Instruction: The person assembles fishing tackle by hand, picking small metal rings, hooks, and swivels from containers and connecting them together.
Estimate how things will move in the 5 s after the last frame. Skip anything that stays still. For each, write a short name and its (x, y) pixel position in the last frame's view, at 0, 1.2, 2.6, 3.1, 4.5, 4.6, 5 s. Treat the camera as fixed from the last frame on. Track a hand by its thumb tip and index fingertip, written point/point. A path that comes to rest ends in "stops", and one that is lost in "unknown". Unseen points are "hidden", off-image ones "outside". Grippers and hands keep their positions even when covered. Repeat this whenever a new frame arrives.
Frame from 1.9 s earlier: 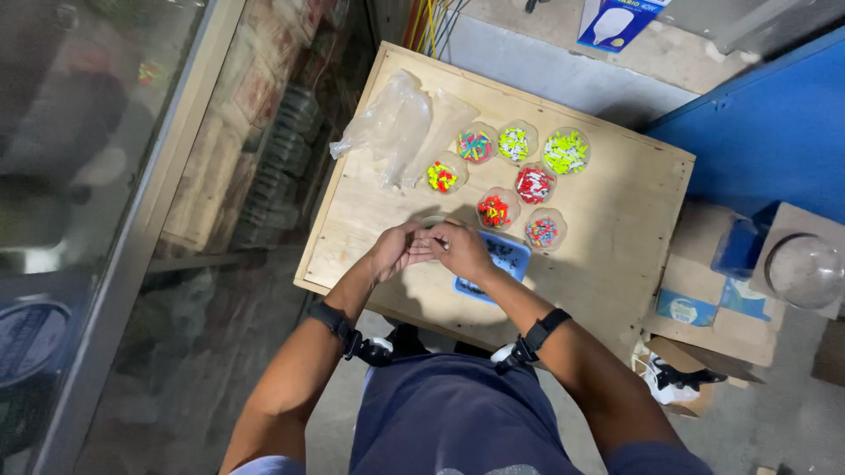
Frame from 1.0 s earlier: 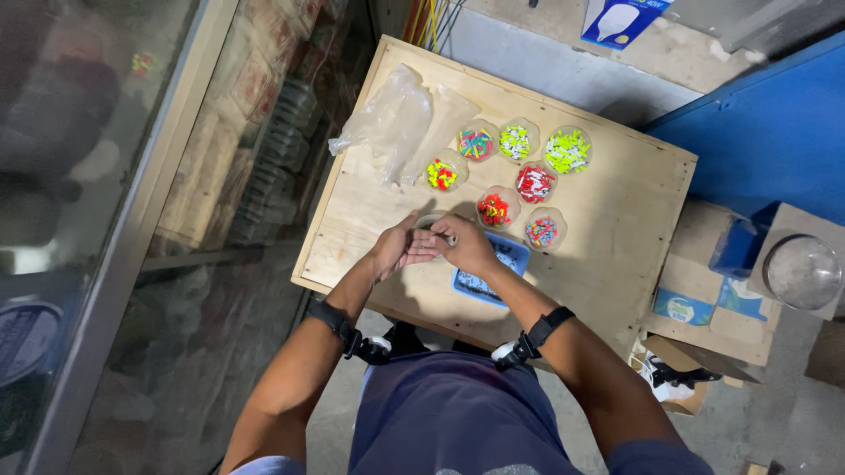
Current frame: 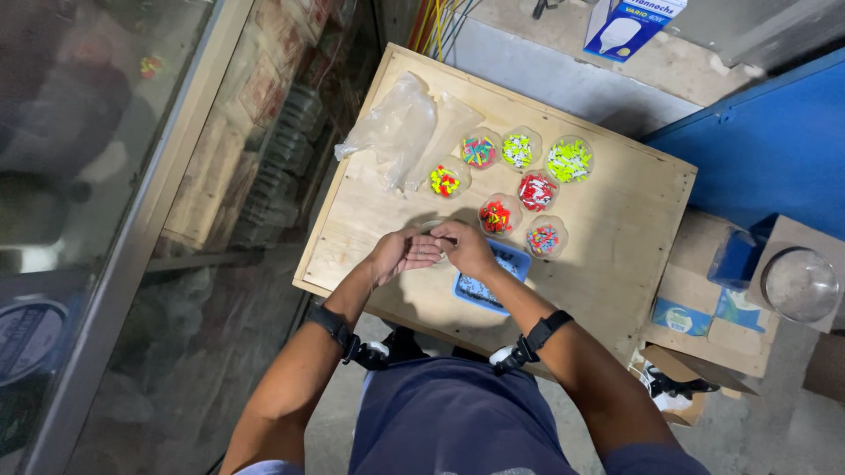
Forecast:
left hand: (415, 226)/(437, 243) (415, 225)/(436, 243) (423, 253)/(435, 242) (423, 251)/(430, 242) (430, 243)/(432, 245) (432, 239)/(431, 242) (453, 272)/(434, 275)
right hand: (437, 242)/(434, 233) (440, 241)/(433, 231) (428, 251)/(431, 236) (429, 251)/(433, 239) (471, 265)/(468, 261) (477, 282)/(467, 272) (491, 297)/(476, 275)

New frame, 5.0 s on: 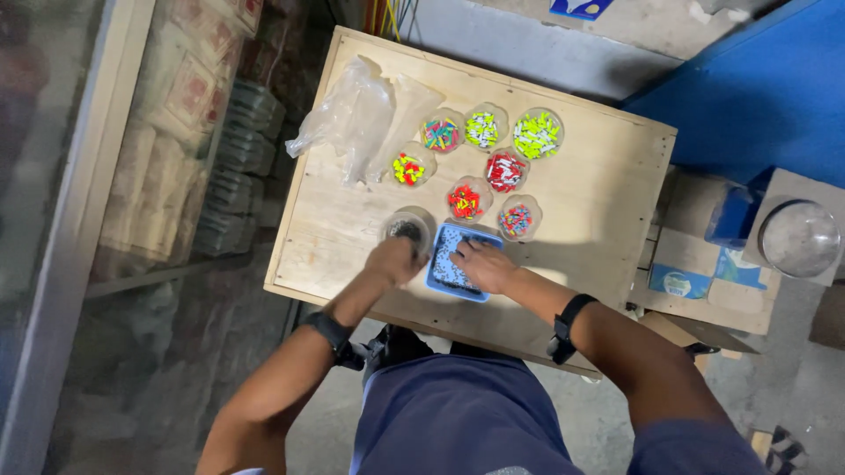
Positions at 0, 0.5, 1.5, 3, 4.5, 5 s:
handful of small dark metal swivels: hidden hidden hidden (452, 277) (368, 240) (380, 234)
left hand: (428, 259)/(411, 264) (426, 276)/(426, 275) (438, 281)/(422, 274) (438, 222)/(442, 245) (360, 215)/(389, 228) (377, 211)/(403, 221)
right hand: (471, 280)/(454, 259) (454, 275)/(452, 268) (470, 292)/(452, 281) (462, 277)/(458, 271) (406, 226)/(401, 213) (390, 246)/(386, 233)

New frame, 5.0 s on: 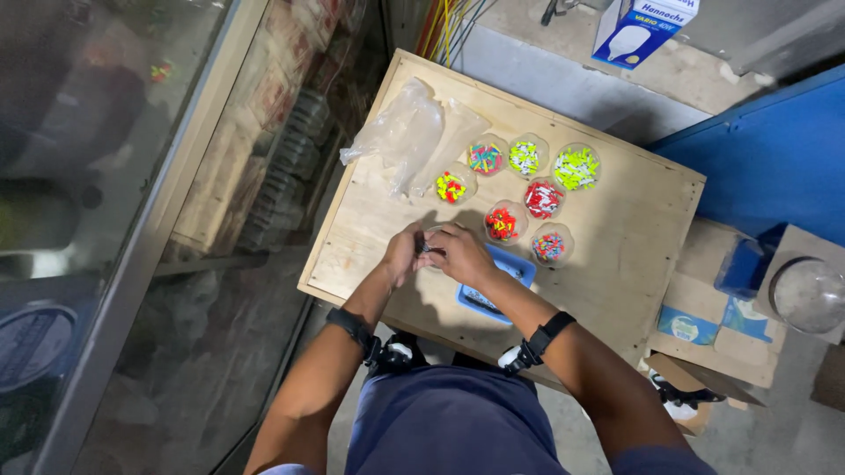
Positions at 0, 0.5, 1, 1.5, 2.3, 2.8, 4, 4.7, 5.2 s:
left hand: (418, 221)/(442, 234) (426, 220)/(442, 240) (410, 225)/(433, 250) (419, 221)/(442, 245) stops
right hand: (431, 257)/(428, 244) (435, 254)/(433, 255) (453, 250)/(456, 247) (440, 256)/(434, 243) (433, 255)/(430, 250) (445, 249)/(445, 237) (448, 250)/(447, 238) (431, 255)/(432, 247) (424, 259)/(420, 252)

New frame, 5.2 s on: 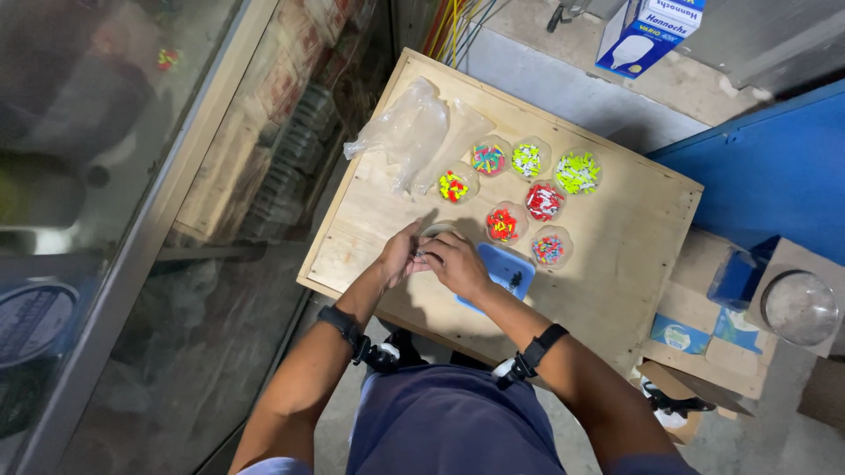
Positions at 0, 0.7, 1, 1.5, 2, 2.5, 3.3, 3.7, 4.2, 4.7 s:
left hand: (418, 219)/(441, 244) (417, 221)/(438, 244) (419, 224)/(440, 245) (418, 220)/(442, 245) (422, 217)/(442, 238) (438, 227)/(450, 245) (428, 219)/(448, 238) (439, 234)/(449, 239) (439, 244)/(450, 239) (438, 245)/(448, 240)
right hand: (426, 257)/(422, 250) (452, 245)/(452, 234) (435, 253)/(436, 248) (440, 251)/(443, 245) (434, 255)/(431, 253) (454, 251)/(451, 242) (442, 256)/(439, 250) (444, 253)/(443, 248) (449, 247)/(443, 236) (445, 261)/(440, 251)

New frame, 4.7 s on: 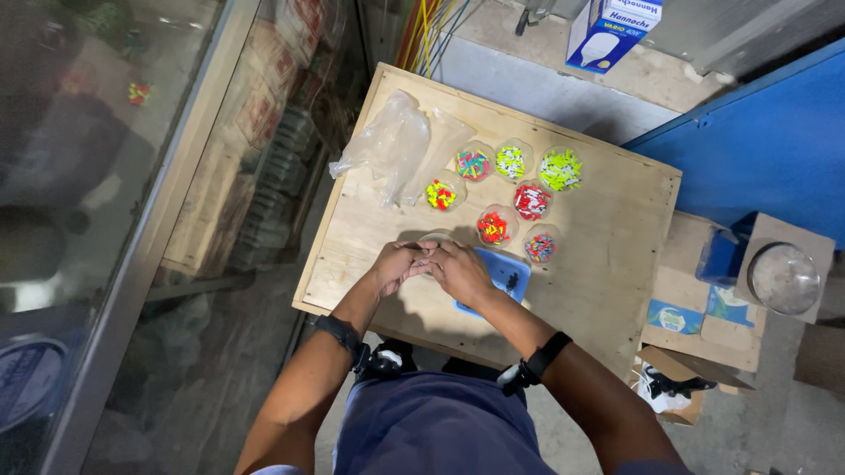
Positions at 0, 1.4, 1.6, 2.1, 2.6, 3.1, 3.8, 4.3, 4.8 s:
right hand: (433, 268)/(427, 259) (445, 264)/(431, 251) (448, 263)/(438, 257) (446, 267)/(433, 257) (450, 268)/(433, 253) (451, 269)/(433, 251) (451, 265)/(442, 255) (450, 254)/(445, 244) (429, 261)/(428, 252)

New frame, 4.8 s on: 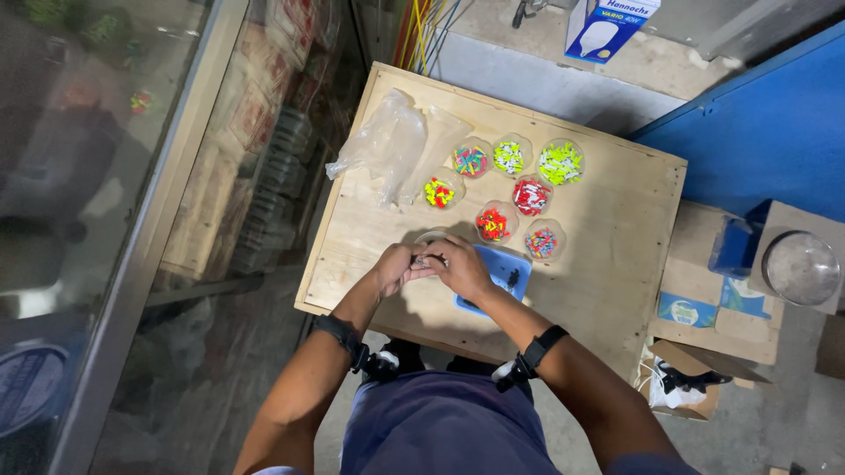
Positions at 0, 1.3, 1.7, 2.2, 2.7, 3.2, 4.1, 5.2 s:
right hand: (427, 260)/(426, 251) (434, 253)/(432, 248) (420, 266)/(415, 259) (426, 262)/(423, 258) (440, 252)/(439, 245) (432, 259)/(430, 253) (432, 258)/(434, 251) (445, 255)/(444, 250)

